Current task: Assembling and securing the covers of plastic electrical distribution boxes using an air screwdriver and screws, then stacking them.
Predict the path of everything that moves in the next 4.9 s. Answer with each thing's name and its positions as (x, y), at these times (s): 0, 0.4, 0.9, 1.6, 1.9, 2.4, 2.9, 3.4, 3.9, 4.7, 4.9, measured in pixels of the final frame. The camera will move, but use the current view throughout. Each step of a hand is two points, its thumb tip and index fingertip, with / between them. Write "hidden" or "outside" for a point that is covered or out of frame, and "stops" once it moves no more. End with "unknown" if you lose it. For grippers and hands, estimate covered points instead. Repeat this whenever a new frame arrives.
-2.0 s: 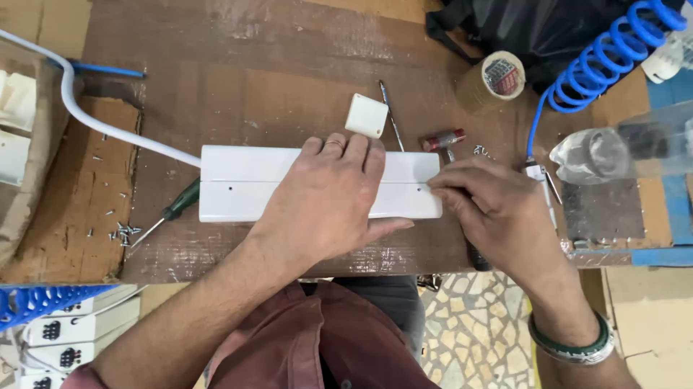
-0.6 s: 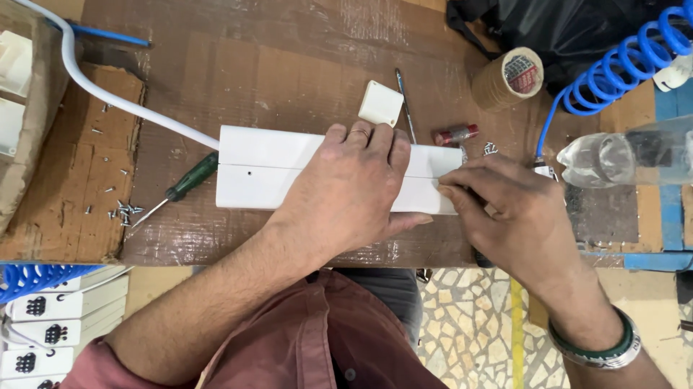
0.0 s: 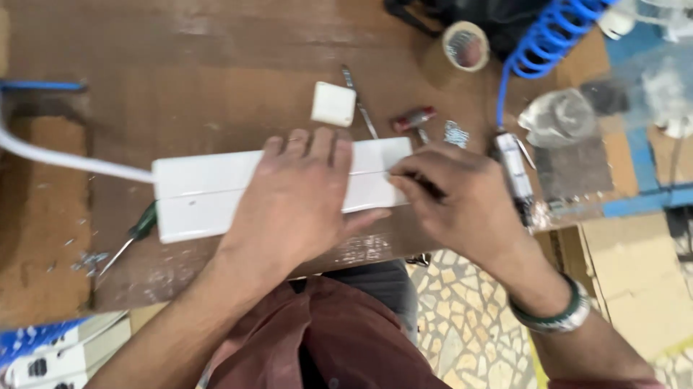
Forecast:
white distribution box with cable: (284, 189) (275, 183) (285, 174) (294, 170) (296, 170) (300, 166) stops
silver air screwdriver: (514, 173) (513, 155) (567, 127) (472, 72) (450, 107) (422, 110) (419, 123) (424, 121) (420, 114) (422, 111) (415, 115)
small silver screw: (388, 176) (382, 165) (382, 165) (371, 157) (364, 156) (362, 155) hidden hidden hidden hidden hidden
left hand: (383, 208)/(330, 138) (384, 197)/(326, 137) (371, 196)/(324, 123) (365, 191)/(316, 120) (364, 190)/(312, 124) (360, 183)/(306, 132) (365, 180)/(305, 135) (366, 180)/(309, 128) stops
right hand: (398, 181)/(397, 173) (494, 164)/(548, 138) (554, 108)/(537, 86) (432, 83)/(437, 25) (414, 138)/(406, 79) (395, 149)/(368, 110) (387, 157)/(372, 108) (384, 154)/(388, 117) (381, 149)/(388, 112) (382, 144)/(387, 102) (382, 146)/(374, 114)

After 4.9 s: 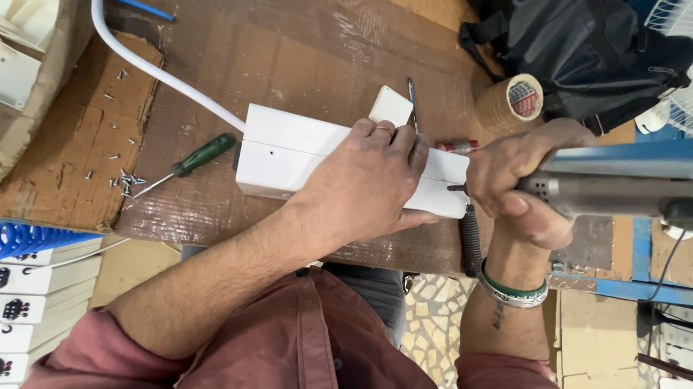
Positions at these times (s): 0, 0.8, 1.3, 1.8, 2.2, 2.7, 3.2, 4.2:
white distribution box with cable: (351, 164) (346, 162) (362, 176) stops
silver air screwdriver: (585, 192) (596, 174) (658, 284) (599, 301) (609, 292) (637, 295) (646, 248) (381, 148)
small silver screw: hidden hidden hidden hidden hidden hidden (379, 138) (266, 217)
left hand: (439, 211)/(403, 142) (428, 209)/(405, 139) (476, 141)/(478, 143) (497, 154)/(486, 160) (496, 155)/(486, 161) (475, 170)/(488, 165) (369, 143)/(379, 148) (262, 233)/(263, 218)
right hand: (508, 199)/(525, 169) (513, 184)/(542, 133) (613, 268)/(620, 255) (560, 285)/(562, 268) (573, 273)/(571, 257) (591, 277)/(596, 253) (646, 249)/(674, 199) (417, 145)/(391, 67)

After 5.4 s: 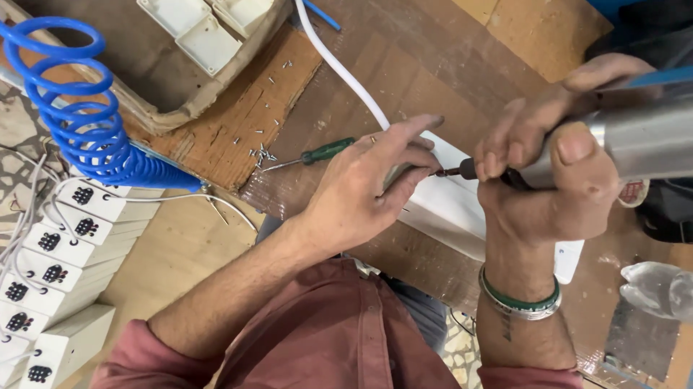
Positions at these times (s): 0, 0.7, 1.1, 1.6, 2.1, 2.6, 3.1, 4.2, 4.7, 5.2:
white distribution box with cable: (460, 205) (456, 206) (457, 205) (460, 205) (463, 203) (461, 203) (462, 201) (477, 224) (467, 226) (455, 224)
silver air screwdriver: (606, 140) (576, 173) (585, 174) (580, 172) (578, 166) (577, 172) (574, 165) (605, 149) outside (594, 339)
small silver screw: (433, 174) (427, 176) (422, 178) hidden hidden hidden hidden hidden hidden (426, 204)
left hand: (422, 179)/(436, 118) (423, 148)/(436, 111) (418, 136)/(427, 132) (418, 138)/(423, 136) (422, 136)/(424, 132) (423, 135)/(425, 134) (422, 132)/(427, 133) (435, 145)/(447, 145) (439, 196)/(450, 166) (426, 188)/(433, 163)
right hand: (570, 133)/(590, 73) (507, 164)/(545, 113) (516, 173)/(520, 160) (501, 164)/(553, 119) (491, 165)/(533, 124) (494, 167)/(538, 132) (486, 161)/(527, 122) (473, 170)/(514, 126) outside (569, 350)/(609, 356)

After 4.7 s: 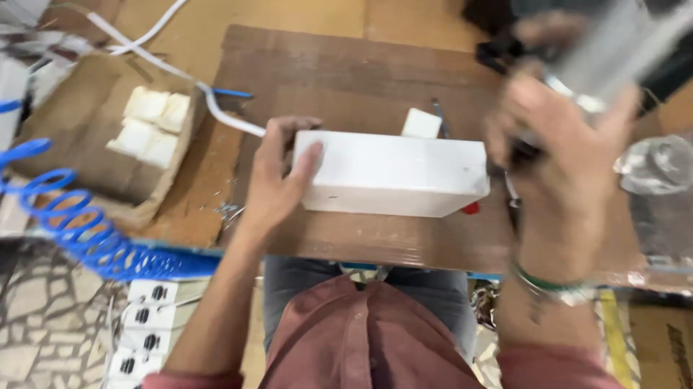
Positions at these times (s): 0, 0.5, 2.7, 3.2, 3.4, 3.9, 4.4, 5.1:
white distribution box with cable: (390, 173) (383, 172) (120, 304) outside outside outside outside outside
silver air screwdriver: (590, 81) (604, 218) hidden hidden hidden hidden hidden hidden
left hand: (316, 150)/(309, 127) (296, 148)/(291, 130) unknown
right hand: (515, 82)/(539, 29) (582, 244)/(620, 230) (254, 336)/(237, 296) (165, 325)/(150, 312) (163, 318)/(152, 313) (158, 311)/(153, 310) (163, 299)/(159, 298) (174, 287)/(169, 287)

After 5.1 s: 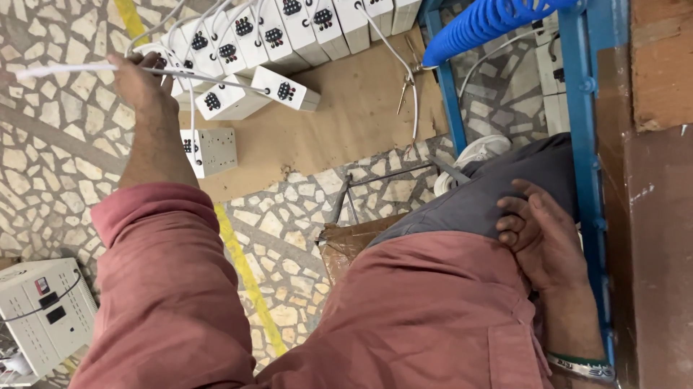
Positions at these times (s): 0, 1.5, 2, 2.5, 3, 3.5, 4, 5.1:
left hand: (110, 62)/(140, 52) outside outside unknown

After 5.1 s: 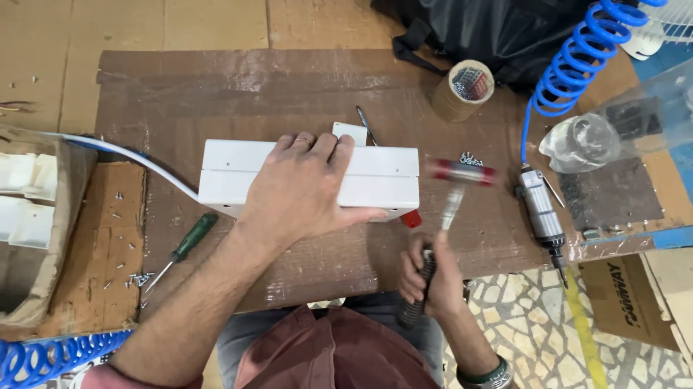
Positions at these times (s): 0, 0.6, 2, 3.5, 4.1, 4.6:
white distribution box with cable: (310, 178) (303, 180) (295, 190) (322, 195) (316, 193) (315, 195)
red-tipped mallet with black grip: (442, 232) (440, 233) (459, 199) (469, 220) stops
left hand: (384, 212)/(334, 138) (379, 207)/(336, 137) (362, 221)/(318, 149) (401, 228)/(363, 154) stops
right hand: (442, 232)/(420, 264) (447, 227)/(425, 264) (451, 206)/(465, 194) (502, 216)/(501, 202) (498, 211)/(499, 207) (493, 209)/(493, 205)

